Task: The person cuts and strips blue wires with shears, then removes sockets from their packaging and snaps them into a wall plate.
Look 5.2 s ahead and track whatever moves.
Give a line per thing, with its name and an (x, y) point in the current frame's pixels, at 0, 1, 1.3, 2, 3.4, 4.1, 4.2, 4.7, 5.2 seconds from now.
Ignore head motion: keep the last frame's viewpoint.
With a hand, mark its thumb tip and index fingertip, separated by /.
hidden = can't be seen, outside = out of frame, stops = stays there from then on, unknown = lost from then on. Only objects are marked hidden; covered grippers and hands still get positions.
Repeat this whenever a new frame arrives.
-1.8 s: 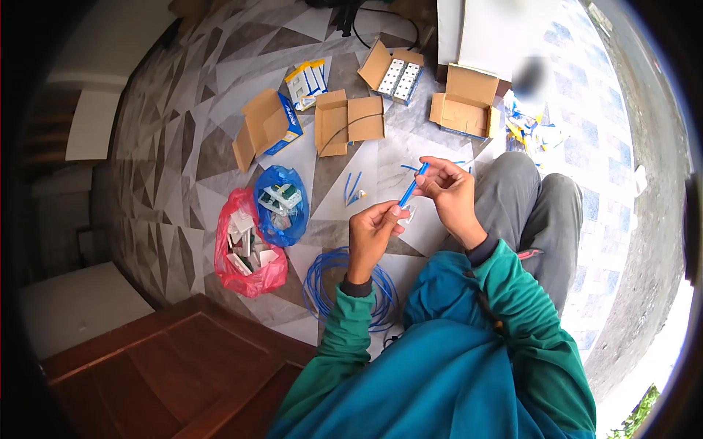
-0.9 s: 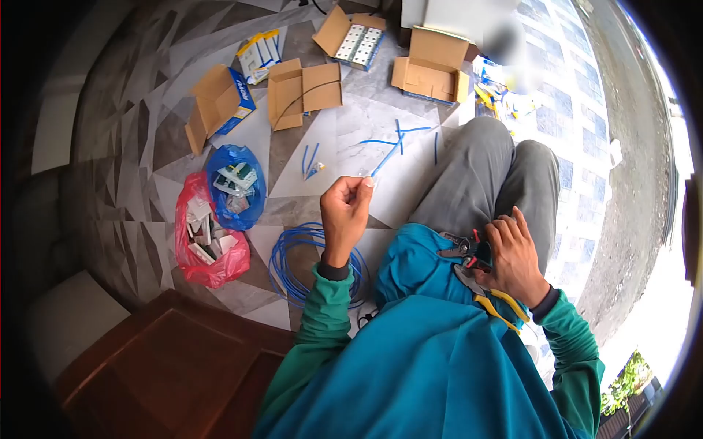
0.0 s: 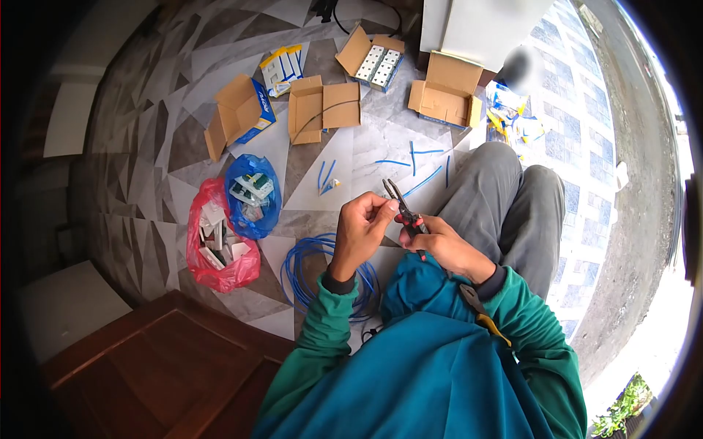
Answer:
red and black wire stripper shears: (408, 216) (466, 258) (466, 258) (466, 258) (466, 258) (464, 259) (464, 263) (414, 227) (399, 217)
coil of blue wire: (327, 278) (327, 283) (328, 283) (337, 283) (344, 273) (339, 269) (339, 268) (334, 271) (331, 270)
short blue wire piece: (423, 181) hidden hidden (395, 178) (417, 177) (454, 169) stops
left hand: (395, 201)/(392, 210) (367, 200)/(367, 186) (363, 202)/(368, 191) (390, 190)/(396, 180) (399, 203)/(401, 204) (392, 198)/(392, 201) (389, 198)/(390, 202) (381, 196)/(382, 203) (388, 204)/(386, 209)
right hand: (408, 244)/(397, 229) (467, 138)/(469, 141) (462, 136)/(463, 139) (395, 189)/(391, 160) (418, 173)/(422, 152) (472, 291)/(494, 247) (479, 286)/(498, 245) (417, 255)/(406, 237) (412, 246)/(403, 235)

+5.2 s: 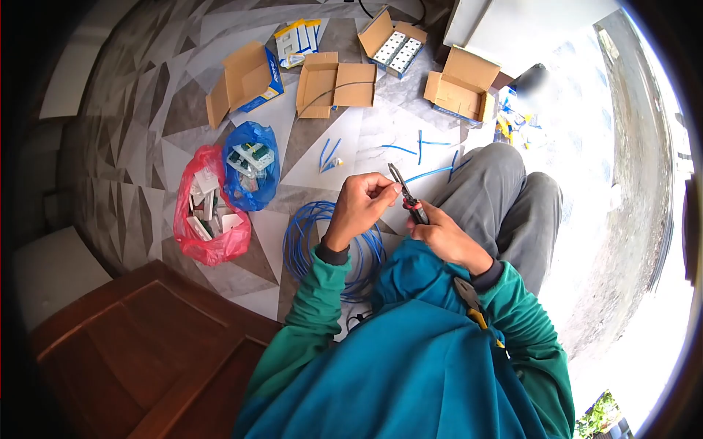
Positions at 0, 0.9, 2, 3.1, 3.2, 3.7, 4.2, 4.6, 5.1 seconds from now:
red and black wire stripper shears: (411, 202) (456, 257) (456, 257) (456, 257) (456, 257) (459, 251) (459, 244) (422, 217) (402, 199)
coil of blue wire: (332, 250) (331, 255) (343, 245) (342, 245) (342, 245) (346, 240) (341, 245) stops
short blue wire piece: (428, 172) (442, 128) (403, 167) (412, 168) (413, 167) (446, 131) stops
left hand: (398, 187)/(394, 193) (371, 178)/(377, 169) (394, 179)/(398, 181) (393, 184)/(391, 187) (393, 183)/(391, 187) (390, 180)/(387, 185) (384, 182)/(383, 186) (383, 180)/(382, 185) (390, 187)/(387, 191)
right hand: (416, 233)/(407, 221) (450, 132)/(451, 133) (408, 159)/(409, 151) (425, 154)/(428, 149) (426, 155)/(429, 146) (463, 280)/(490, 235) (470, 274)/(486, 230) (425, 243)/(410, 232) (403, 222)/(400, 224)

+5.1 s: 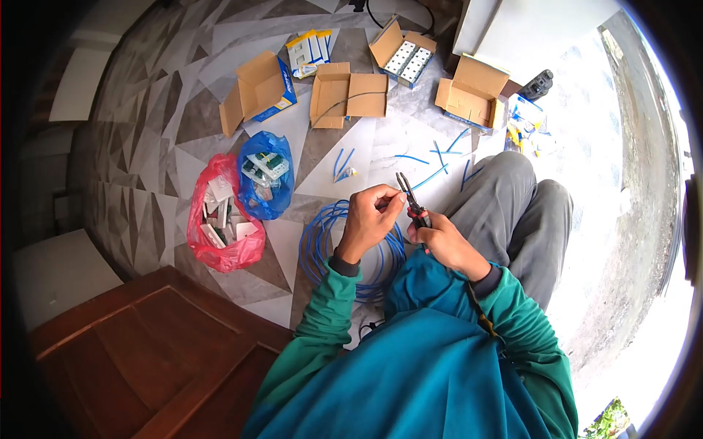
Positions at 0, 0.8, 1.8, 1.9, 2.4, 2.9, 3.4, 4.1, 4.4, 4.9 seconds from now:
red and black wire stripper shears: (415, 209) (447, 239) (467, 263) stops
short blue wire piece: (457, 140) (457, 140) (453, 140) (452, 138) (419, 148) (364, 208) (362, 209) (381, 201) (389, 200) (444, 171)
left hand: (403, 196)/(400, 201) (379, 190)/(385, 188) (374, 239)/(383, 230) (375, 232)/(380, 225) (378, 228)/(373, 225) (307, 201)/(307, 207) (331, 199)/(344, 194) (346, 224)/(347, 225) (363, 220)/(367, 211) (392, 203)/(400, 194)
right hand: (416, 231)/(414, 233) (455, 260)/(464, 228) (458, 145)/(458, 142) (452, 146)/(455, 141) (419, 148)/(418, 142) (359, 215)/(356, 207) (362, 216)/(354, 213) (376, 216)/(373, 213) (384, 214)/(379, 209) (422, 189)/(418, 189)

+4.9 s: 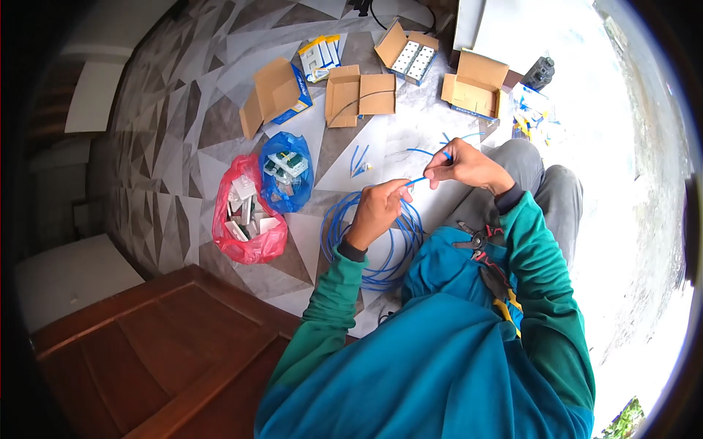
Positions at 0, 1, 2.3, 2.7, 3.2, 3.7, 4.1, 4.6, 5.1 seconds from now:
short blue wire piece: (447, 157) (475, 173) (432, 158) (421, 161) (429, 162) (434, 164) (438, 163) (432, 162) (427, 153)
left hand: (403, 190)/(410, 182) (421, 190)/(429, 200) (425, 178)/(434, 182) (415, 186)/(421, 181) (420, 179)/(425, 181) (424, 181)/(429, 184) (423, 185)/(424, 185) (416, 175)/(414, 178) (409, 175)/(407, 179)
right hand: (429, 176)/(426, 177) (455, 184)/(457, 174) (428, 165)/(431, 158) (423, 194)/(422, 186) (442, 159)/(448, 139) (438, 159)/(443, 138) (444, 155)/(450, 138) (443, 156)/(461, 131) (488, 272)/(502, 225)

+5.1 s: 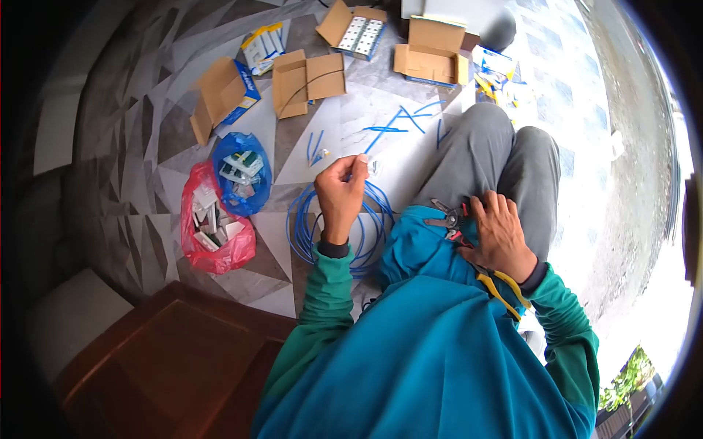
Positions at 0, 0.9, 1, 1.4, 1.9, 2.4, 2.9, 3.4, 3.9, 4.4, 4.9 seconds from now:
red and black wire stripper shears: (453, 222) (393, 183) (392, 182) (391, 177) (422, 203) (497, 207) stops
short blue wire piece: hidden hidden hidden (414, 137) (402, 117) (394, 104) (366, 128) (353, 155) (365, 140) (376, 130) (380, 129)
left hand: (363, 158)/(363, 162) (385, 162)/(383, 166) (384, 162)/(381, 166) (380, 160)/(381, 165) (349, 165)/(354, 167) (337, 171)/(342, 165) (337, 152)/(341, 144) (340, 153)/(344, 149) (360, 163)/(364, 164) (355, 159)/(348, 149) (361, 161)/(357, 155)
right hand: (465, 249)/(474, 198) (401, 199)/(388, 182) (400, 198)/(387, 176) (397, 196)/(386, 177) (431, 221)/(432, 197) (395, 101)/(412, 99) (367, 128)/(355, 105) (358, 141)/(357, 124) (367, 130)/(367, 111) (385, 113)/(391, 99) (392, 111)/(399, 99)

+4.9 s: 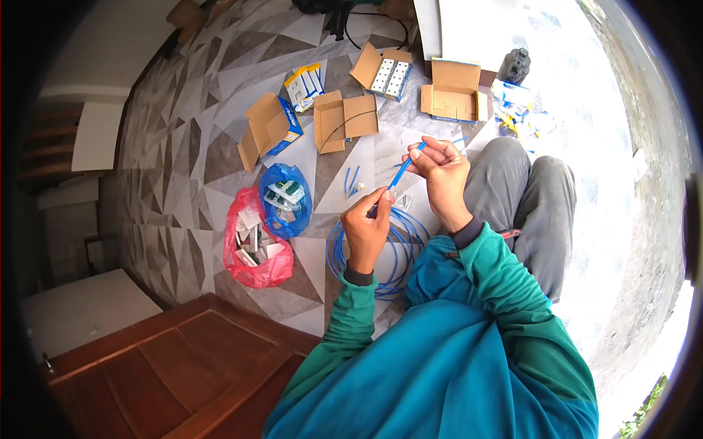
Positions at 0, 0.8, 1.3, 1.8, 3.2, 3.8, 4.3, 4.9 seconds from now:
red and black wire stripper shears: (509, 234) (509, 234) (509, 234) (472, 249) (424, 200) (463, 239) (482, 225) (482, 225)
coil of blue wire: (378, 254) (378, 253) (375, 250) (374, 248) (362, 247) (370, 245) stops
short blue wire piece: (406, 166) (409, 165) (421, 172) stops
short blue wire piece: hidden hidden hidden hidden (439, 169) (428, 127) (425, 128) (388, 187)
left hand: (388, 193)/(385, 188) (391, 189)/(388, 188) (388, 190)/(387, 190) (388, 189)/(386, 189) (408, 192)/(406, 191) (361, 203)/(367, 197) (369, 208)/(372, 198) (382, 196)/(386, 188)
right hand: (414, 150)/(421, 139) (417, 149)/(425, 135) (457, 219)/(476, 181) (487, 283)/(495, 233) (435, 227)/(420, 205) (471, 251)/(473, 213) (422, 131)/(431, 132) (389, 193)/(389, 179)

